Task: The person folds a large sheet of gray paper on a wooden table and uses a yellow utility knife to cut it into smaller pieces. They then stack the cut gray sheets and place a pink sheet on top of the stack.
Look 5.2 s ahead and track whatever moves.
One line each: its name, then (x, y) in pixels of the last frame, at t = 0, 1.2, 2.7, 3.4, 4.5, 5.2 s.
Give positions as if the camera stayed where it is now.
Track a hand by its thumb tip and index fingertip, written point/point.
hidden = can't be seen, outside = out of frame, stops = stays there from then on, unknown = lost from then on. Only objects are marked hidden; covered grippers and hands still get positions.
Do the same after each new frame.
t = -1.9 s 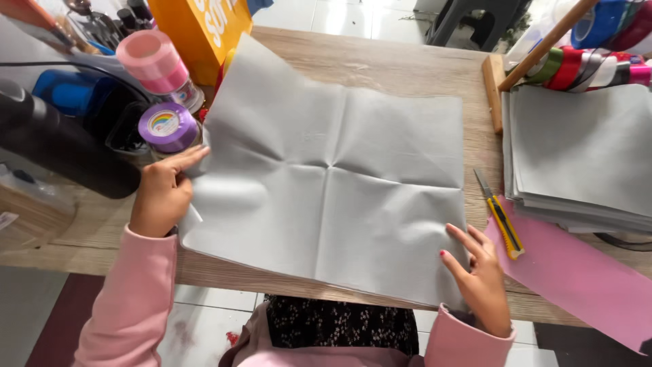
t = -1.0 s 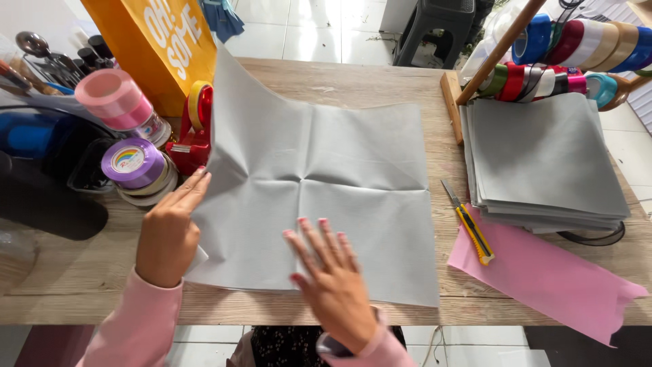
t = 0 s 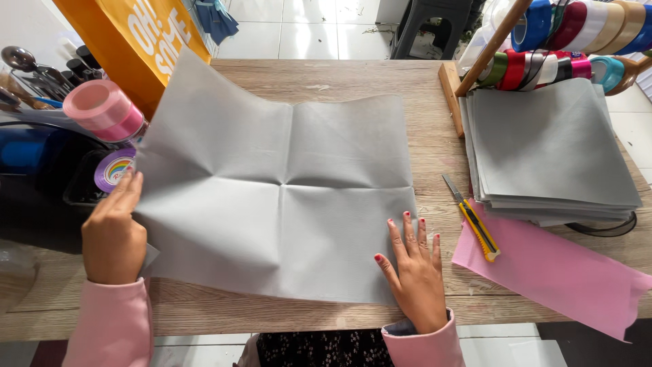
large gray paper sheet: (282, 189) (313, 201) (316, 201) (313, 195) (312, 189) (299, 175)
left hand: (122, 223)/(140, 175) (216, 247)/(241, 204) (262, 258)/(281, 233) (407, 226)/(418, 206) (405, 225)/(409, 191) (390, 207)/(390, 175)
right hand: (376, 258)/(391, 221) (257, 288)/(256, 248) (381, 264)/(386, 230) (379, 263)/(389, 232) (379, 283)/(396, 242) (472, 235)/(481, 212)

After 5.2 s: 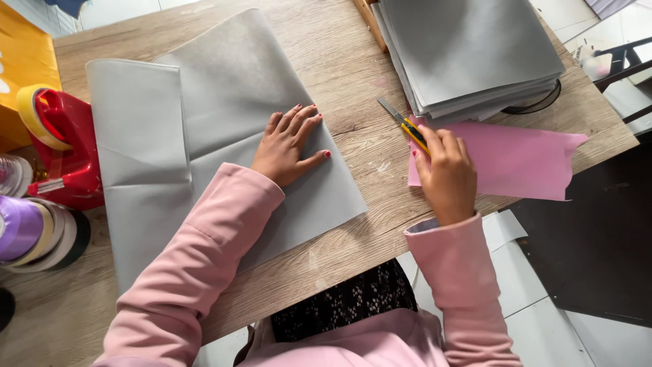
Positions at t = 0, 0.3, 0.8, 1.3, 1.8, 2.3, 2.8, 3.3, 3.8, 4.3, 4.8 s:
large gray paper sheet: (219, 153) (217, 151) (218, 161) (216, 158) (221, 159) (221, 156) (221, 157) (222, 157) (222, 159) (233, 168) (233, 172)
yellow utility knife: (412, 131) (412, 136) (405, 209) (403, 261) (381, 239) (385, 228) (387, 226) (390, 219) (377, 199) (381, 213) (374, 202)
left hand: (330, 155)/(320, 119) (334, 161)/(321, 123) (352, 170)/(322, 126) (357, 184)/(323, 123) (362, 196)/(327, 126) (363, 199)/(325, 125) (360, 201)/(325, 126) (360, 200)/(325, 124) (359, 200)/(324, 124) (368, 227)/(339, 144) (369, 230)/(340, 148)
right hand: (417, 155)/(420, 128) (414, 148)/(415, 135) (403, 218)/(405, 204) (399, 275)/(395, 249) (375, 248)/(374, 224) (378, 234)/(378, 224) (384, 236)/(383, 227) (385, 229)/(387, 219) (372, 206)/(373, 198) (375, 222)/(374, 210) (369, 210)/(368, 198)

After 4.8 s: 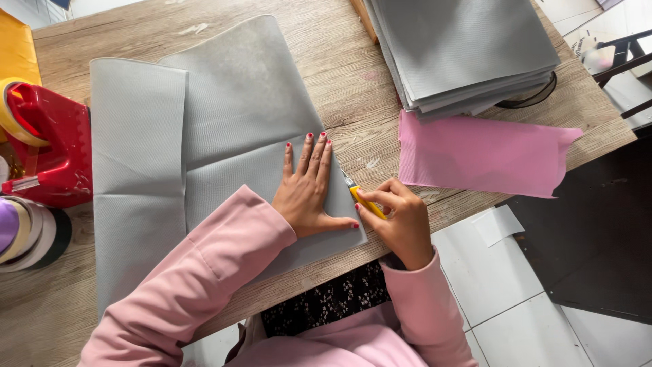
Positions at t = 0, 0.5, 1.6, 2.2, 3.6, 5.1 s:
large gray paper sheet: (219, 168) (222, 168) (218, 168) (213, 203) (209, 211) (191, 253)
yellow utility knife: (364, 200) (357, 189) (351, 182) (359, 222) (350, 195) (353, 222)
left hand: (358, 228)/(330, 144) (359, 231)/(332, 146) (336, 198)/(318, 127) (343, 245)/(330, 162) (333, 211)/(321, 133) (329, 244)/(324, 166)
right hand: (358, 207)/(358, 195) (351, 195)/(351, 182) (342, 185)/(341, 177) (352, 227)/(352, 222) (343, 198)/(343, 191) (348, 227)/(346, 221)

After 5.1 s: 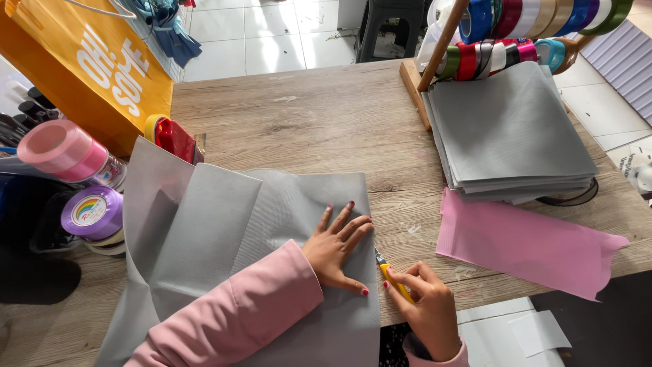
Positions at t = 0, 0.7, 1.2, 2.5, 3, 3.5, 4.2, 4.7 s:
large gray paper sheet: (244, 275) (242, 288) (238, 279) (236, 281) (237, 285) (219, 284) stops
yellow utility knife: (392, 278) (390, 270) (402, 233) (400, 209) (418, 205) (432, 223) stops
left hand: (366, 296)/(372, 224) (360, 260)/(372, 221) (366, 264)/(371, 197) (371, 288)/(375, 196) (371, 287)/(377, 193) (365, 284)/(370, 196) stops
right hand: (386, 284)/(385, 277) (386, 282)/(387, 278) (385, 249)/(385, 242) (385, 224)/(387, 218) (400, 218)/(413, 207) (368, 283)/(382, 252) (376, 308)/(378, 290) (371, 334)/(388, 349)

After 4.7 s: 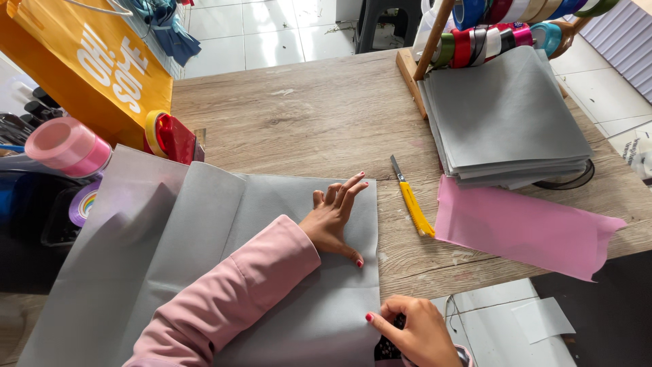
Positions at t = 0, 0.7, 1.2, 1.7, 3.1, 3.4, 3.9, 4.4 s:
large gray paper sheet: (224, 273) (235, 274) (252, 270) (288, 252) (375, 226) (339, 232) (309, 234) (312, 233)
left hand: (361, 270)/(366, 185) (361, 264)/(369, 198) (385, 236)/(413, 246) (386, 195)/(412, 199) (312, 249)/(313, 208) (315, 247)/(317, 206) (251, 176)/(256, 178) (264, 201)/(249, 175)
right hand: (369, 316)/(385, 330) (374, 314)/(377, 304) (401, 276)/(408, 259) (446, 307)/(443, 270) (467, 277)/(477, 274) (447, 311)/(425, 272) (354, 322)/(312, 295) (352, 344)/(380, 274)

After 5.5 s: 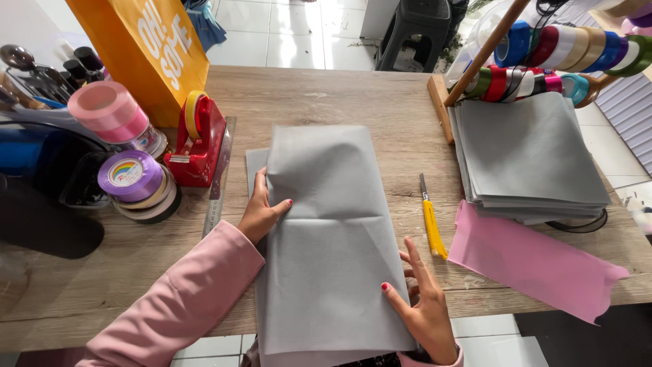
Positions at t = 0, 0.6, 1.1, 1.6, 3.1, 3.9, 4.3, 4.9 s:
large gray paper sheet: (331, 240) (342, 250) (340, 253) (338, 256) (356, 230) stops
left hand: (292, 200)/(276, 165) (289, 201)/(280, 168) (276, 209)/(273, 174) (274, 207)/(269, 169) (296, 209)/(299, 187) (298, 210)/(300, 178) (304, 206)/(303, 177) (302, 213)/(301, 178)
right hand: (385, 286)/(410, 239) (400, 301)/(407, 260) (398, 302)/(406, 261) (403, 316)/(406, 271) (430, 283)/(424, 230) (390, 231)/(395, 190) (393, 230)/(397, 189) (389, 234)/(386, 197)

